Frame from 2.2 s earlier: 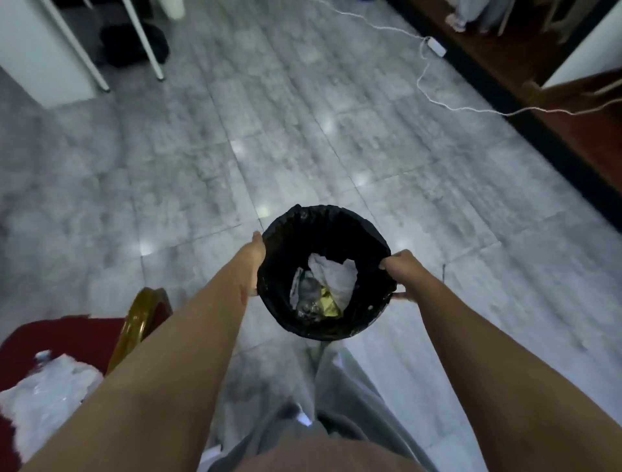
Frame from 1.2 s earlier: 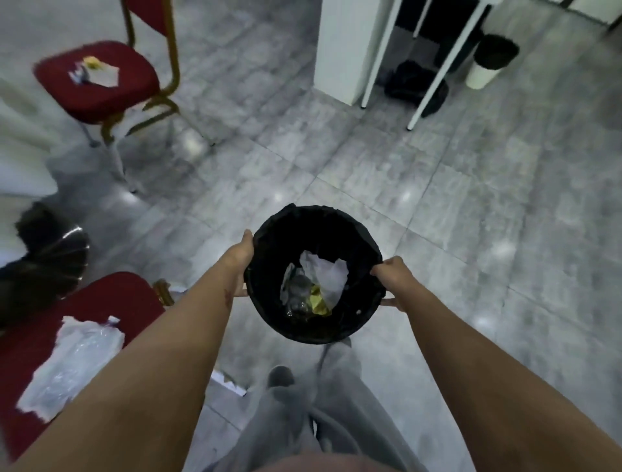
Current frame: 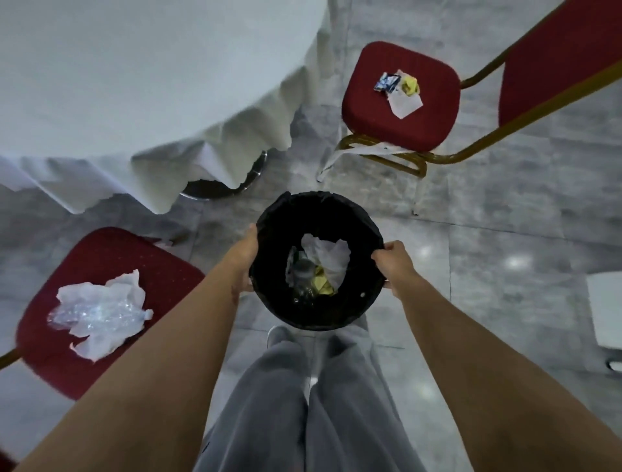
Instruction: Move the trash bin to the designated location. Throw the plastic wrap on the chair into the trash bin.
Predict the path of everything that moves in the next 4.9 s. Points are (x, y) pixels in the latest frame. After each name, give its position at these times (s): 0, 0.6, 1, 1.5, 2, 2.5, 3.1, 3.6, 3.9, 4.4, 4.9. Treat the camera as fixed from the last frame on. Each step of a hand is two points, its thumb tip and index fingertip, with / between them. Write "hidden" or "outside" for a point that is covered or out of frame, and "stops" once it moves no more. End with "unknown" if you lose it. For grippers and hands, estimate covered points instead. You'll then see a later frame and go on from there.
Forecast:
trash bin with black liner: (317, 261) (319, 224) (310, 226) (307, 223) (301, 219) stops
crumpled clear plastic with white tissue: (101, 314) (101, 314) (101, 314) (101, 314) (101, 314) (101, 314) (101, 314) (103, 316) (122, 305) (227, 251) (303, 224)
left hand: (258, 222)/(271, 246) (272, 213)/(281, 228) (273, 219)/(279, 233) (273, 219)/(279, 230) (262, 229)/(253, 242) (150, 313)/(140, 328) (93, 329)/(90, 355) (73, 314)/(107, 323) (81, 308)/(113, 308) (204, 240)/(222, 253) (288, 209)/(293, 224)
right hand: (374, 251)/(377, 248) (354, 206)/(355, 203) (339, 208)/(339, 206) (327, 212)/(335, 204) (311, 220)/(315, 206) (203, 277)/(209, 254) (104, 300)/(112, 268) (109, 322)/(103, 302) (125, 315)/(121, 294) (229, 266)/(233, 244) (306, 231)/(310, 218)

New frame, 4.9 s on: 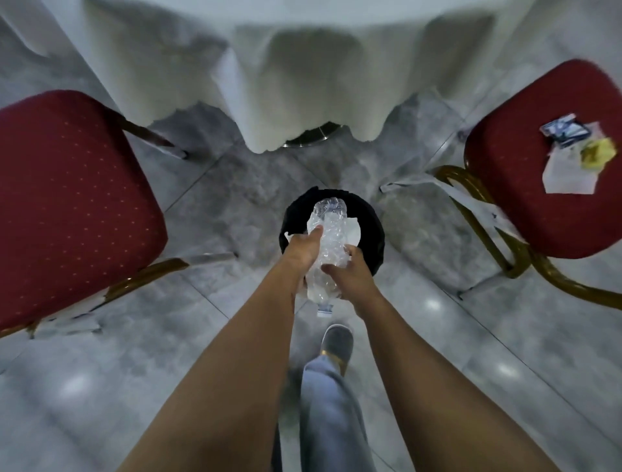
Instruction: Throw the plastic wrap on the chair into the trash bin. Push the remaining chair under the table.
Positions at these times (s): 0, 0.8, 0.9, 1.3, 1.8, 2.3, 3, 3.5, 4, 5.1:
crumpled clear plastic with white tissue: (328, 245) (340, 229) (340, 229) (340, 229) (340, 229) (340, 229) (340, 229) (340, 229) (340, 229) hidden
blue and yellow wrappers with napkin: (576, 154) (576, 154) (576, 154) (576, 154) (576, 154) (566, 156) (561, 166) (408, 232) (335, 245) (330, 241)
left hand: (318, 224)/(313, 241) (350, 221)/(335, 229) (373, 213)/(353, 224) (530, 191)/(492, 203) (617, 143)/(574, 138) (583, 128)/(553, 121) (600, 135)/(579, 151) (432, 204)/(420, 218) (341, 225)/(335, 231) (224, 350)/(170, 283)
right hand: (321, 268)/(338, 250) (372, 252)/(381, 242) (392, 250)/(403, 243) (538, 230)/(545, 228) outside (597, 148)/(605, 152) (577, 158)/(577, 150) (409, 240)/(417, 219) (334, 247)/(341, 231) (302, 329)/(312, 236)

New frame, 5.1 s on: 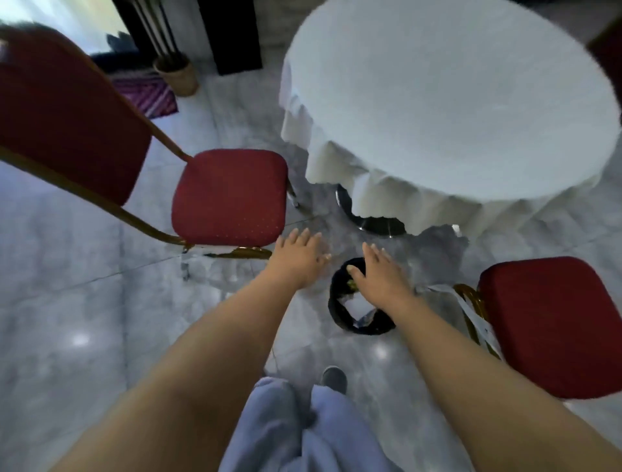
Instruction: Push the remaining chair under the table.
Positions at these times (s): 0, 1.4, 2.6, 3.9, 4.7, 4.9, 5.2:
red chair with gold frame: (230, 197) (230, 197) (233, 194) (215, 202) (215, 206) (230, 200) (256, 192)
left hand: (322, 248)/(310, 226) outside outside/(32, 29) outside outside outside/(16, 69) (37, 59)/(80, 54)
right hand: (345, 261)/(362, 237) outside outside outside outside outside/(10, 115) (27, 97)/(72, 94)

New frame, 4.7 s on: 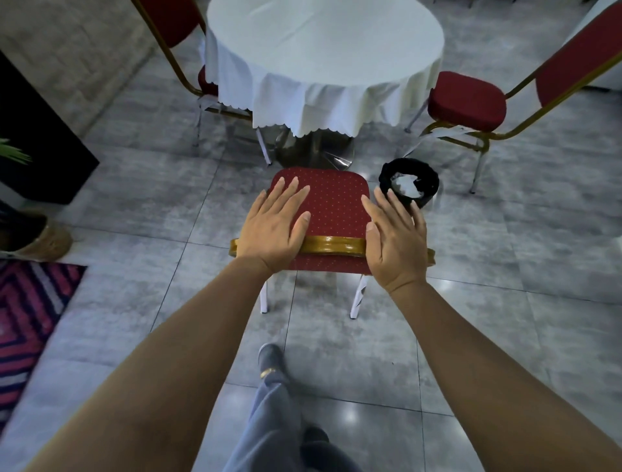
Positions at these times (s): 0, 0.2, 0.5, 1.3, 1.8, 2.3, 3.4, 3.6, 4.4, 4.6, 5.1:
red chair with gold frame: (326, 216) (326, 201) (327, 180) (322, 160) (319, 157) (323, 163) stops
left hand: (305, 211)/(304, 183) (305, 180)/(302, 157) (302, 138)/(300, 119) (300, 82)/(300, 71) (302, 75)/(303, 64) (331, 69)/(329, 69) (544, 121)/(531, 116) (571, 108)/(555, 105) outside outside outside
right hand: (373, 221)/(368, 196) (368, 191)/(365, 169) (362, 146)/(359, 130) (354, 87)/(353, 81) (355, 76)/(353, 72) (365, 83)/(368, 82) (572, 147)/(589, 148) (601, 134)/(618, 133) outside outside outside

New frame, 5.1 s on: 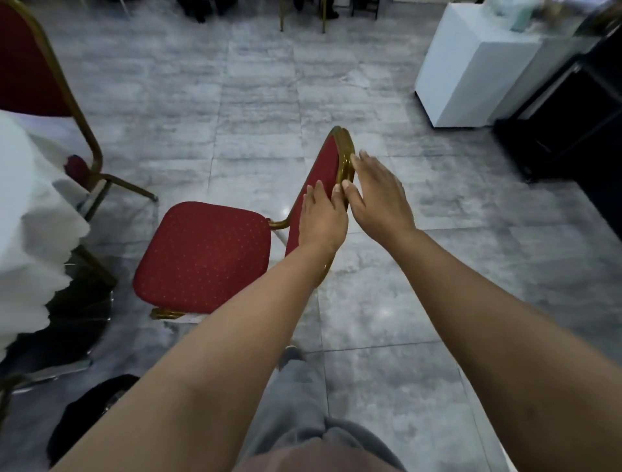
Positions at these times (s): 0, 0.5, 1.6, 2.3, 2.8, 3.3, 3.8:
red chair with gold frame: (204, 256) (209, 255) (209, 247) (223, 269) (200, 268) (152, 276) (124, 273)
left hand: (337, 183)/(321, 179) (330, 158)/(320, 152) (322, 174)/(292, 181) (352, 162)/(323, 174) (313, 164)/(280, 175) (216, 182)/(181, 194) (137, 199)/(102, 207)
right hand: (346, 176)/(353, 152) (324, 137)/(318, 142) (322, 134)/(298, 134) (337, 116)/(304, 123) (298, 119)/(270, 127) (211, 130)/(189, 141) (145, 139)/(125, 151)

